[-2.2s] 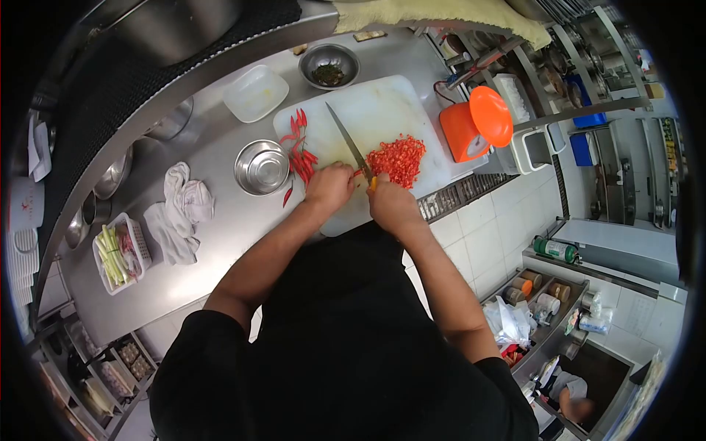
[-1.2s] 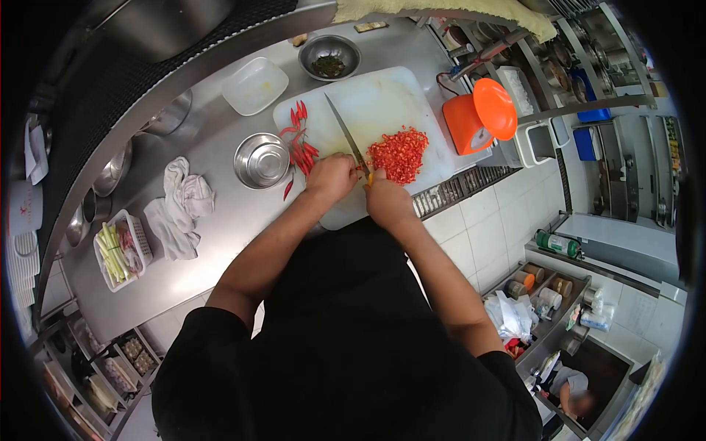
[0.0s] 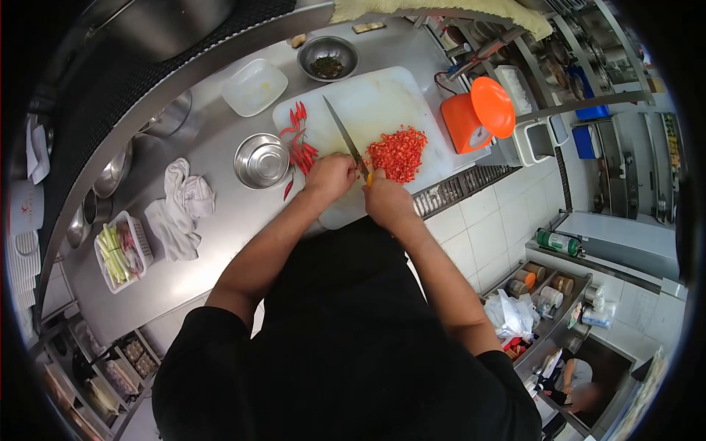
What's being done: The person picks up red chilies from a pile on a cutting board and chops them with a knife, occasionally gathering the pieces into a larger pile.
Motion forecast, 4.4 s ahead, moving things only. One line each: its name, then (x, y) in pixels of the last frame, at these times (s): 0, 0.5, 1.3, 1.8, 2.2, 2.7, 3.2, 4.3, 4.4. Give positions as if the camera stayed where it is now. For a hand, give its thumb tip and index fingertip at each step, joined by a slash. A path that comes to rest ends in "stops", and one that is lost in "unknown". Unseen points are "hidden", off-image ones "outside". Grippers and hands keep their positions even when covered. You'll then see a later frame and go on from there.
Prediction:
yellow-handled kitchen knife: (351, 143) (353, 143) (352, 147) (359, 150) (377, 152) stops
small bunch of red chilies: (298, 114) (298, 114) (298, 114) (298, 114) (298, 114) (298, 114) (300, 114) (359, 160) (361, 161)
left hand: (349, 172)/(347, 172) (351, 173)/(348, 171) (348, 177)/(344, 176) (348, 177)/(345, 176) (356, 117)/(350, 115) (326, 78)/(316, 75) (299, 111)/(292, 107) (356, 165)/(354, 152) (357, 168)/(354, 157)
right hand: (365, 188)/(380, 181) (370, 185)/(385, 180) (367, 192)/(382, 187) (372, 193)/(387, 188) (391, 190)/(406, 187) stops

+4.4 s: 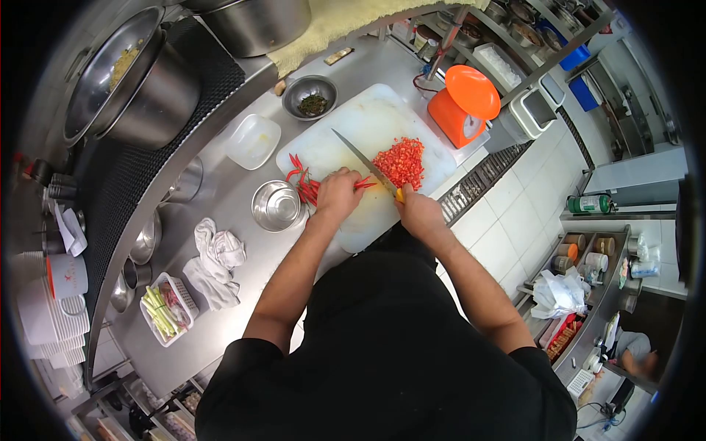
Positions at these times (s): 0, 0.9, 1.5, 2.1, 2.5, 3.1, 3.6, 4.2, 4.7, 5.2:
yellow-handled kitchen knife: (372, 168) (361, 167) (359, 168) (356, 166) (355, 167) (357, 172) (355, 174) stops
right hand: (398, 203)/(409, 196) (387, 200)/(397, 193) (386, 204)/(394, 197) (385, 203)/(392, 195) (384, 204)/(392, 196) (383, 208)/(391, 200) (384, 211)/(393, 204) (387, 208)/(389, 201) (387, 207)/(389, 199) (384, 213)/(388, 205)

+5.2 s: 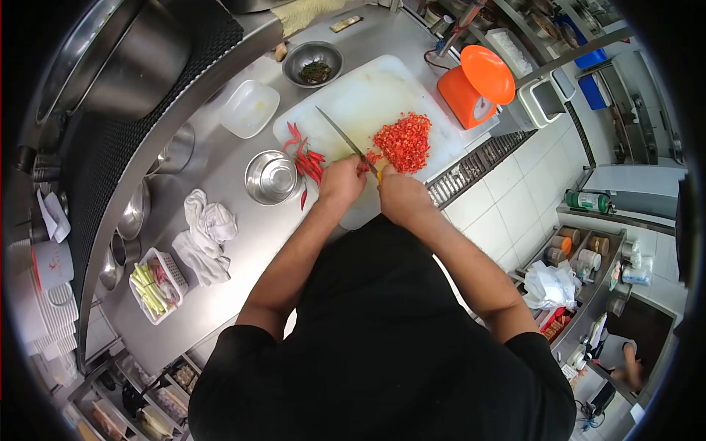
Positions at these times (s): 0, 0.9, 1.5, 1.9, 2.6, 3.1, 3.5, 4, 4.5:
yellow-handled kitchen knife: (353, 147) (356, 147) (361, 148) (357, 150) (352, 147) (354, 150) (357, 151) (376, 142) (377, 141)
left hand: (361, 172)/(360, 168) (360, 173)/(360, 170) (363, 174)/(368, 171) (360, 176)/(362, 174) (360, 175)/(360, 176) (360, 175)/(359, 176) (362, 177)/(359, 175) (316, 74)/(314, 70) (293, 112)/(286, 109)
right hand: (386, 190)/(391, 182) (383, 186)/(393, 180) (395, 185)/(401, 179) (387, 188)/(398, 179) (382, 187)/(393, 180) (385, 189)/(395, 181) (387, 190)/(397, 181) (402, 186)/(414, 180) (402, 186)/(414, 178)

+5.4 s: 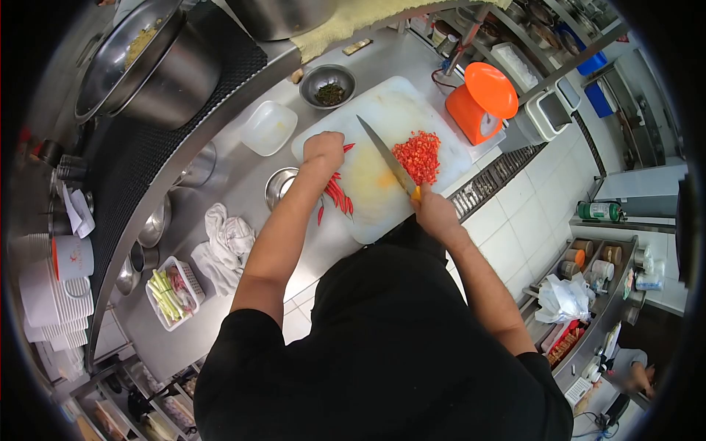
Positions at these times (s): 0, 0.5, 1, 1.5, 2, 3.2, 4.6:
yellow-handled kitchen knife: (389, 159) (390, 159) (390, 158) (391, 159) (384, 158) (377, 155) (374, 160)
small bunch of red chilies: (345, 148) (343, 149) (346, 145) (367, 162) (378, 176) stops
left hand: (335, 151)/(336, 147) (332, 153)/(333, 148) (344, 157)/(337, 145) (363, 168)/(362, 162) (377, 182)/(375, 172) (373, 180)/(372, 179) (371, 181)/(371, 182)
right hand: (413, 202)/(426, 194) (413, 202)/(426, 193) (414, 202)/(426, 193) (414, 202)/(427, 193) (409, 199)/(420, 189) (400, 192)/(411, 184) (397, 198)/(407, 190)

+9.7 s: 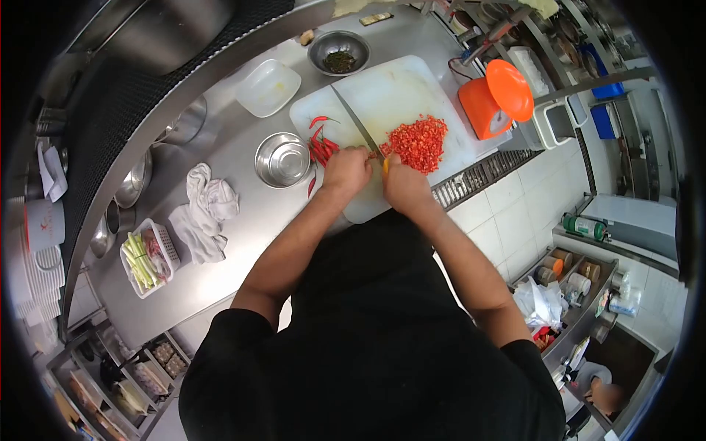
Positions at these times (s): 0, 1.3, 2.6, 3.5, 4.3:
yellow-handled kitchen knife: (365, 133) (391, 138) (394, 139) (385, 145) (380, 135)
curved red chili: (319, 119) (319, 119) (331, 103) (378, 158) (381, 156)
left hand: (365, 164)/(362, 162) (365, 161)/(362, 158) (327, 111)/(332, 105) (368, 159)/(364, 155) (375, 167)/(370, 163)
right hand: (386, 177)/(396, 170) (406, 182)/(420, 179) (406, 188)/(420, 184) (405, 190)/(419, 184) (404, 181)/(414, 177)

